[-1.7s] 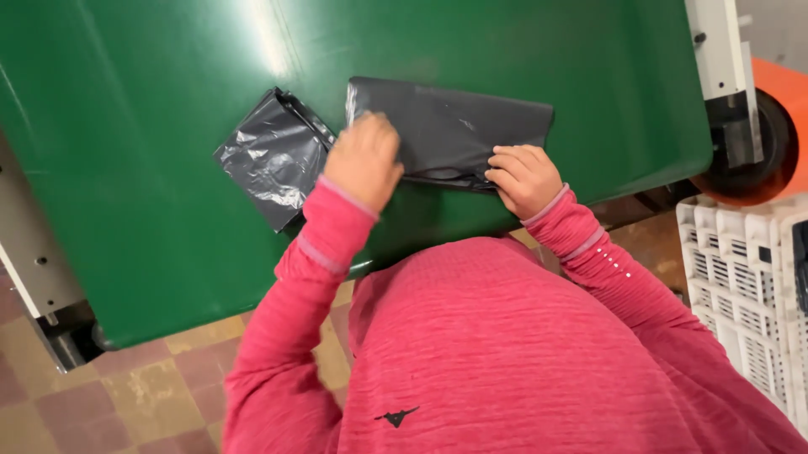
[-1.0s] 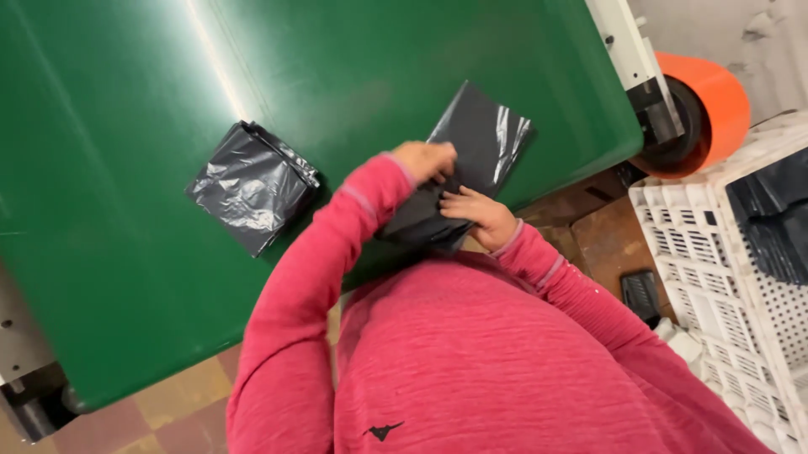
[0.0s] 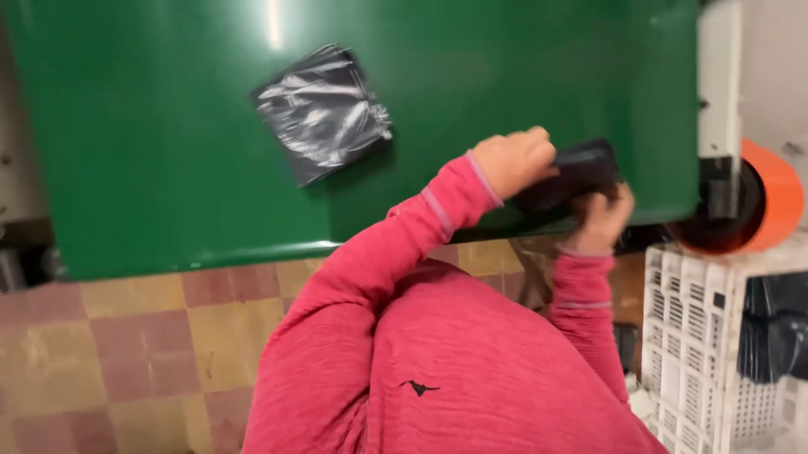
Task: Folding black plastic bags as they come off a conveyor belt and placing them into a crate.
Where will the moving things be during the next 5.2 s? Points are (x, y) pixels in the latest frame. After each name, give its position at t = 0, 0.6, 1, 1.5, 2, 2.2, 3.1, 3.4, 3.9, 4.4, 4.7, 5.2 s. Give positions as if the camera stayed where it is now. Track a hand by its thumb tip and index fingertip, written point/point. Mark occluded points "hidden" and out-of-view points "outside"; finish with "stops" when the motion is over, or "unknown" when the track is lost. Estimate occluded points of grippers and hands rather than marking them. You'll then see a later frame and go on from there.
black plastic bag: (568, 177) (365, 114) (343, 110) (324, 122) (350, 160) (449, 194) (784, 270) (772, 207) hidden hidden hidden hidden
black plastic bag: (323, 115) (323, 115) (217, 130) (231, 130) (385, 178) (582, 262) outside hidden hidden hidden hidden hidden
left hand: (549, 162)/(533, 147) (295, 69)/(282, 66) (300, 172)/(291, 172) (280, 91)/(246, 44) (340, 169)/(348, 141) (477, 219)/(516, 171) (591, 297)/(592, 294) (493, 292)/(491, 287) (189, 189)/(146, 183) (132, 116)/(86, 78) (143, 140)/(111, 112) (151, 151)/(97, 118)
right hand: (595, 186)/(608, 167) (406, 124)/(405, 102) (384, 119)/(385, 95) (359, 124)/(365, 93) (358, 177)/(384, 113) (460, 222)/(495, 193) outside outside (620, 288)/(637, 280) (487, 311)/(497, 302) (493, 304)/(503, 295) (461, 305)/(468, 295)

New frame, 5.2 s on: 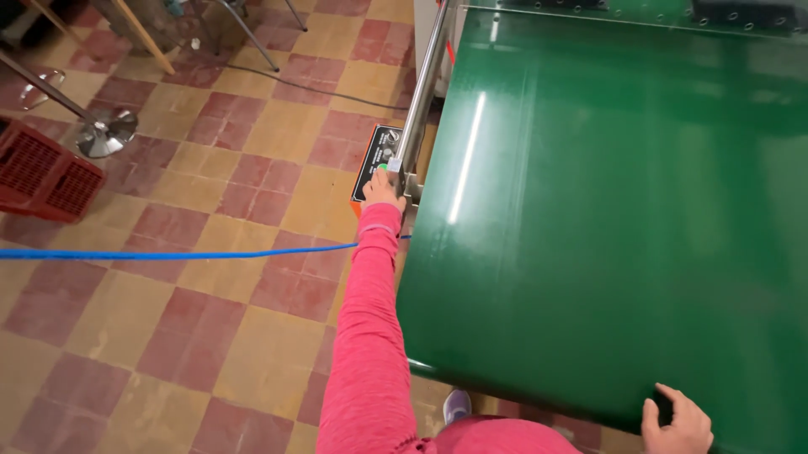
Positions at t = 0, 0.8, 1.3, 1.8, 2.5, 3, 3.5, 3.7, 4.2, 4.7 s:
left hand: (404, 200)/(384, 170) (606, 405)/(596, 354) (608, 385)/(575, 339) (621, 438)/(602, 406) (564, 386)/(553, 365) (700, 387)/(701, 374) (726, 439)/(726, 420) (705, 444)/(708, 423) outside outside
right hand: (650, 401)/(660, 391) (659, 380)/(657, 373) (619, 361)/(616, 343) (642, 387)/(629, 367) (730, 393)/(725, 379) (673, 373)/(665, 364) unknown

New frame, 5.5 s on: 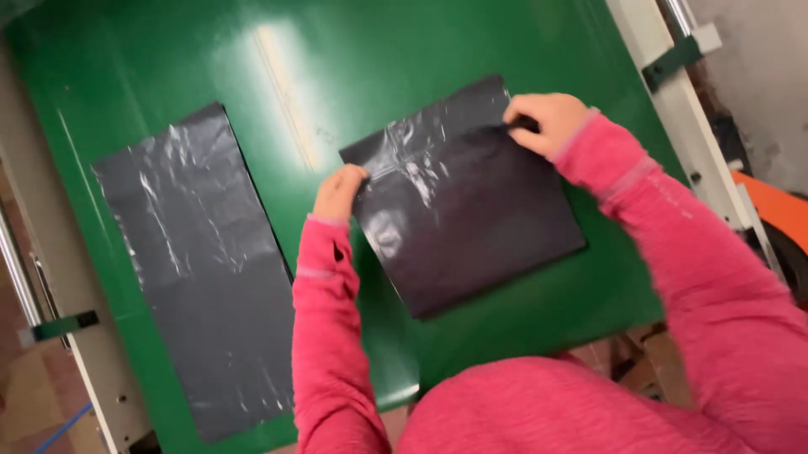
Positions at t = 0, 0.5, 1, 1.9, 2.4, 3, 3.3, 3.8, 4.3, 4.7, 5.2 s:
black plastic bag: (465, 208) (446, 182) (479, 193) (534, 227) (549, 240) (490, 250) stops
black plastic bag: (202, 271) (202, 271) (202, 271) (202, 271) (202, 271) (158, 340) (131, 358) (126, 400) (223, 294) (181, 276) (180, 308)
left hand: (361, 178)/(367, 185) (374, 175)/(355, 164) (351, 218)/(390, 192) (487, 202)/(489, 229) (472, 268)/(447, 245) (319, 380)/(298, 366) (280, 382)/(270, 375) (182, 404)/(183, 395) (174, 239)/(167, 239) (175, 264)/(223, 252) (213, 328)/(180, 302)
right hand: (515, 136)/(514, 123) (474, 120)/(472, 96) (550, 208)/(541, 205) (531, 269)/(519, 254) (567, 279)/(587, 252) (319, 365)/(309, 341) (318, 357)/(303, 352) (369, 335)/(369, 329) (273, 211)/(273, 193) (261, 219)/(251, 209) (314, 294)/(303, 288)

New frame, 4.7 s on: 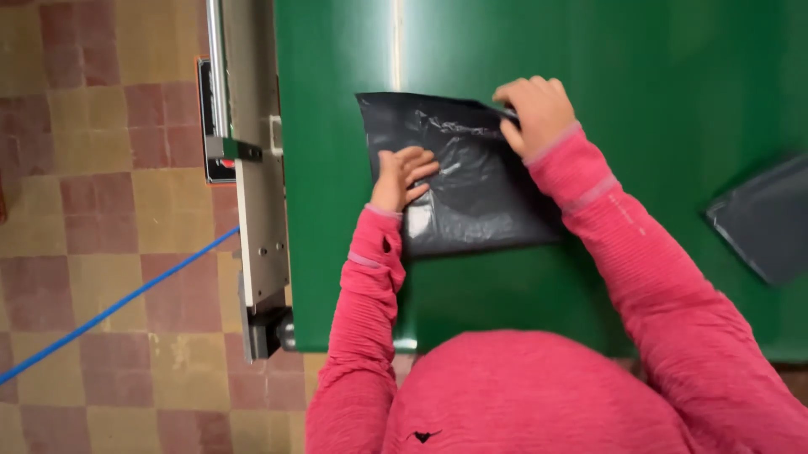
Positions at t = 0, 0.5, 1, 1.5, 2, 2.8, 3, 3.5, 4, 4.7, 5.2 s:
black plastic bag: (764, 221) (764, 221) (764, 221) (764, 221) outside outside outside outside hidden hidden hidden
black plastic bag: (461, 177) (484, 200) (528, 217) (563, 165) outside outside outside outside hidden hidden hidden
black plastic bag: hidden hidden hidden hidden hidden hidden hidden hidden outside (737, 223) (671, 268)
left hand: (384, 151)/(420, 150) (421, 232)/(401, 196) (494, 191)/(493, 211) (539, 147)/(521, 131) (776, 97)/(752, 83) outside outside outside (737, 347)/(757, 320) (647, 326)/(676, 308) (625, 343)/(625, 328)
right hand: (506, 127)/(504, 112) (536, 226)/(532, 218) (508, 254)/(498, 246) (556, 184)/(554, 173) outside outside outside outside outside (710, 338)/(753, 304) outside

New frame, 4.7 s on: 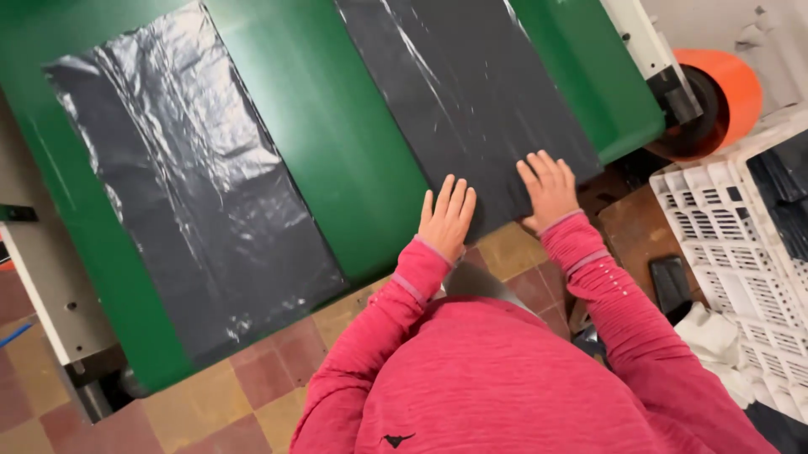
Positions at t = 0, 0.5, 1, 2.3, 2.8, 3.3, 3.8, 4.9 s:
black plastic bag: (470, 101) (406, 135) (393, 121) (456, 85) (449, 101) (437, 120) (450, 158) (450, 158)
black plastic bag: (192, 189) (192, 189) (192, 189) (192, 189) (192, 189) (192, 189) (167, 201) (249, 234)
left hand: (463, 223)/(471, 194) (388, 208)/(387, 198) (306, 91)/(288, 94) (412, 168)/(409, 147) (423, 182)/(421, 174) (406, 114)/(386, 121) (292, 318)/(248, 267) (164, 187)/(155, 183)
right hand: (518, 215)/(521, 165) (538, 130)/(535, 114) (398, 37)/(394, 10) (459, 152)/(442, 126) (439, 183)/(420, 152) (471, 133)/(455, 131) (320, 321)/(285, 284) (265, 158)/(262, 141)

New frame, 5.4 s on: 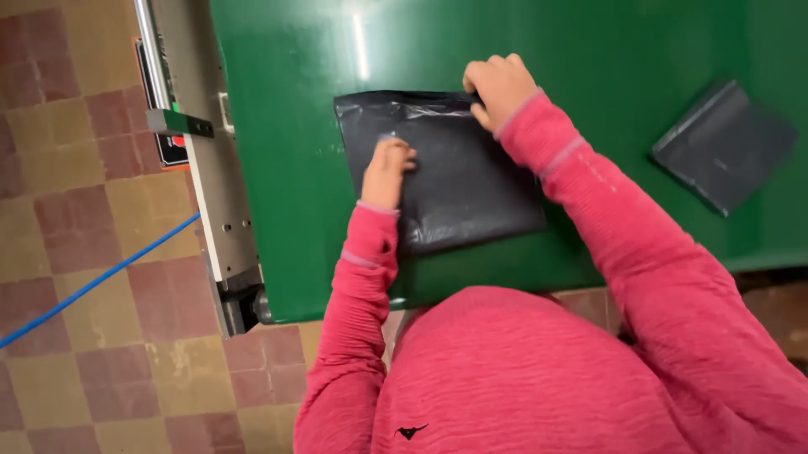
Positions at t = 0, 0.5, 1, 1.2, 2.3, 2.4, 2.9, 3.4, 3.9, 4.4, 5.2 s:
black plastic bag: (723, 146) (723, 146) (723, 146) (723, 146) outside outside outside outside outside hidden hidden
black plastic bag: (444, 170) (471, 161) (520, 177) (517, 165) outside outside outside outside outside hidden hidden
left hand: (398, 147)/(393, 137) (385, 189)/(364, 157) (479, 189)/(477, 196) (473, 134)/(466, 147) outside outside outside outside outside (676, 212)/(684, 199) (620, 201)/(643, 175)
right hand: (480, 110)/(477, 94) (533, 185)/(527, 180) (498, 229)/(487, 214) (533, 190)/(526, 177) outside outside outside outside outside (759, 195)/(789, 161) (681, 213)/(739, 164)

